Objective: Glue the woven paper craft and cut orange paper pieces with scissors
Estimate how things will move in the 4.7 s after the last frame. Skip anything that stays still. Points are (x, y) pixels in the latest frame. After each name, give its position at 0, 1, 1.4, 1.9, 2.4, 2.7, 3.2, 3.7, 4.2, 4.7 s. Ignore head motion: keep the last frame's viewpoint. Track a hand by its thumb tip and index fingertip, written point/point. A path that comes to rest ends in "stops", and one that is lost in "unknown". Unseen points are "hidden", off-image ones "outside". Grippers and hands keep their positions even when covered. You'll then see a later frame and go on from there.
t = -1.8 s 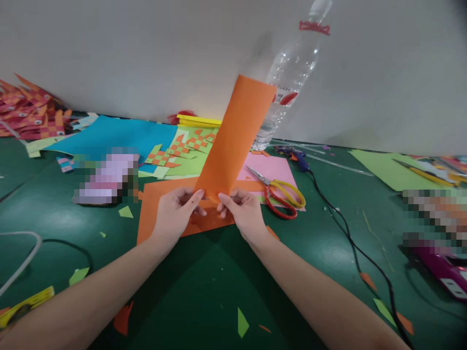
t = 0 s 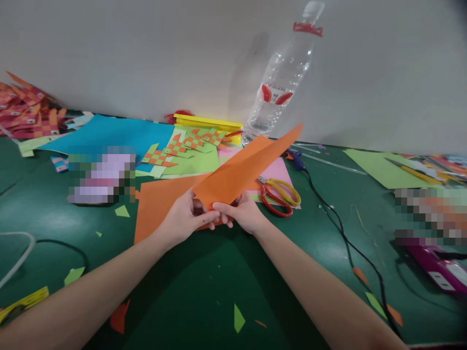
folded orange paper strip: (239, 170) (245, 174) (241, 184) (226, 170) (186, 170) (175, 163) (166, 162) (162, 163) (163, 165) (161, 169)
left hand: (220, 212)/(214, 198) (223, 219)/(217, 216) (223, 224)/(217, 218) (184, 184)/(184, 180) (206, 192)/(203, 202) (208, 194)/(205, 197) (206, 194)/(203, 199) (206, 193)/(203, 195) (209, 195)/(206, 192) (198, 188)/(195, 190)
right hand: (213, 204)/(219, 213) (234, 188)/(238, 192) (275, 166)/(279, 174) (267, 165)/(270, 171) (209, 203)/(209, 204) (225, 188)/(224, 190) (225, 188)/(224, 194) (224, 189)/(223, 194) (205, 212)/(205, 208) (210, 204)/(214, 214)

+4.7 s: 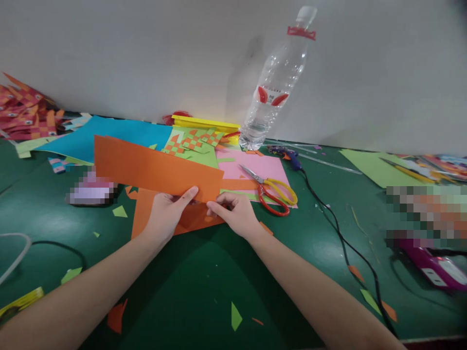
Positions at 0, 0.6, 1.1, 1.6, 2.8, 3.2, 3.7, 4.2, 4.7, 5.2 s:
folded orange paper strip: (159, 169) (189, 200) (186, 209) (177, 210) (174, 206) stops
scissors with red and yellow handles: (268, 187) (268, 187) (264, 184) (266, 178) (254, 210) (255, 209) (252, 213) (248, 212) (248, 214) (243, 216)
left hand: (195, 188)/(193, 190) (98, 156)/(89, 148) (215, 230)/(226, 216) (208, 218)/(211, 198) (198, 207)/(202, 190) (198, 207)/(202, 190) (193, 204)/(207, 202) stops
right hand: (208, 204)/(212, 213) (230, 196)/(240, 205) (268, 191)/(273, 185) (267, 189)/(274, 180) (266, 223)/(254, 206) (267, 222)/(256, 203) (267, 222)/(252, 205) (263, 221)/(249, 203) (261, 222)/(246, 205) (256, 226)/(244, 211)

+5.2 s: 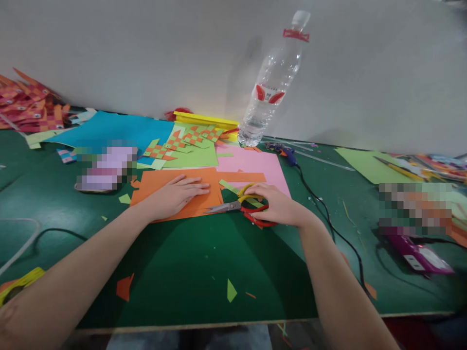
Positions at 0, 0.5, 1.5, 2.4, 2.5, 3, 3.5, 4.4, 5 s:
folded orange paper strip: (176, 196) (177, 196) (182, 195) (183, 200) (182, 200) (183, 199) (183, 199) (184, 200) (192, 203)
scissors with red and yellow handles: (240, 205) (235, 207) (239, 205) (232, 203) (233, 204) (226, 208) (224, 209) (215, 216) (226, 214)
large orange paper sheet: (179, 190) (179, 190) (181, 198) (182, 199) (182, 199) (182, 199) (182, 199) (182, 199) (192, 199)
left hand: (194, 194)/(207, 193) (192, 194)/(207, 193) (194, 189)/(208, 189) (188, 192)/(210, 193) (189, 193)/(210, 193) (188, 194)/(209, 194) (190, 194)/(209, 194) (189, 192)/(209, 192) (194, 186)/(211, 179)
right hand: (252, 214)/(241, 201) (248, 216)/(236, 203) (252, 215)/(240, 201) (242, 214)/(232, 196) (243, 214)/(233, 197) (236, 220)/(226, 205) (235, 221)/(226, 205) (227, 226)/(218, 208) (239, 222)/(228, 208)

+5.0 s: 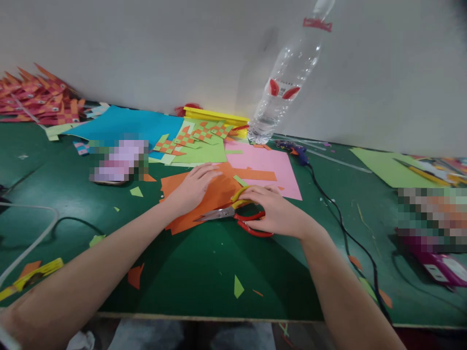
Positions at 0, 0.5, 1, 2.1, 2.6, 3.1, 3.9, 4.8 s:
scissors with red and yellow handles: (234, 211) (225, 213) (223, 214) (211, 222) (214, 221) (215, 216) (215, 217) (208, 221)
left hand: (203, 182)/(220, 176) (203, 191)/(218, 190) stops
right hand: (248, 220)/(237, 205) (239, 226)/(230, 206) (236, 226)/(227, 207) (224, 235)/(217, 215) (227, 233)/(219, 213) (228, 226)/(221, 209) (230, 226)/(222, 210) (222, 233)/(214, 213)

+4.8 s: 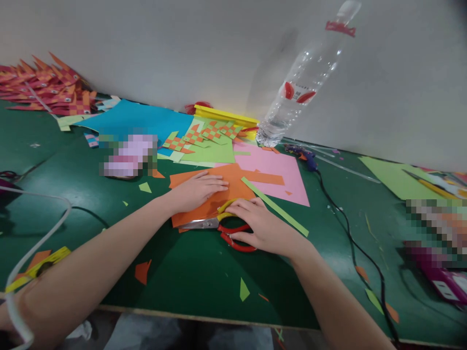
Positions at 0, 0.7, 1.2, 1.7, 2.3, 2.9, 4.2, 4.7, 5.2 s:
folded orange paper strip: (209, 199) (208, 199) (210, 198) (212, 194) (214, 187) (210, 180) (217, 179) (226, 162) (215, 186)
scissors with red and yellow handles: (219, 223) (219, 229) (272, 175) (274, 180) (282, 183) stops
left hand: (211, 191)/(227, 189) (212, 191)/(226, 190) (203, 174)/(213, 172) (227, 208)/(228, 195) (218, 202)/(216, 202) (208, 187)/(208, 194) (223, 193)/(219, 194) (197, 161)/(198, 169) (204, 172)/(212, 170)
right hand: (230, 235)/(222, 214) (232, 237)/(223, 220) (274, 189)/(275, 173) (271, 191)/(262, 182) (257, 197)/(248, 190) (264, 192)/(254, 193) (246, 201)/(254, 176) (250, 198)/(258, 171) (232, 204)/(229, 195)

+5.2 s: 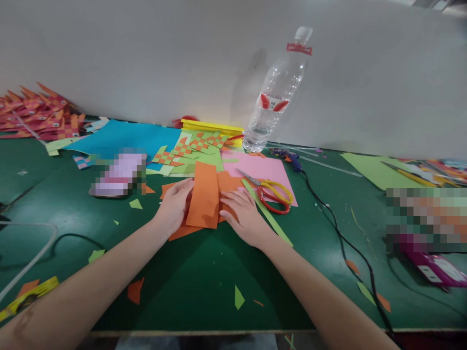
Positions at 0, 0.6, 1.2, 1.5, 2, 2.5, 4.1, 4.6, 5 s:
folded orange paper strip: (204, 195) (210, 191) (204, 192) (204, 188) (206, 196) (206, 193) (231, 186) (259, 187) (255, 181)
left hand: (192, 183)/(200, 181) (199, 188)/(203, 171) (204, 189)/(206, 177) (203, 189)/(205, 182) (203, 189)/(205, 179) (204, 192)/(206, 183) (211, 198)/(194, 162) (218, 202)/(208, 170) (217, 199)/(210, 201)
right hand: (221, 211)/(219, 203) (220, 189)/(220, 184) (218, 197)/(215, 184) (219, 196)/(214, 183) (217, 200)/(215, 181) (216, 198)/(212, 187) unknown

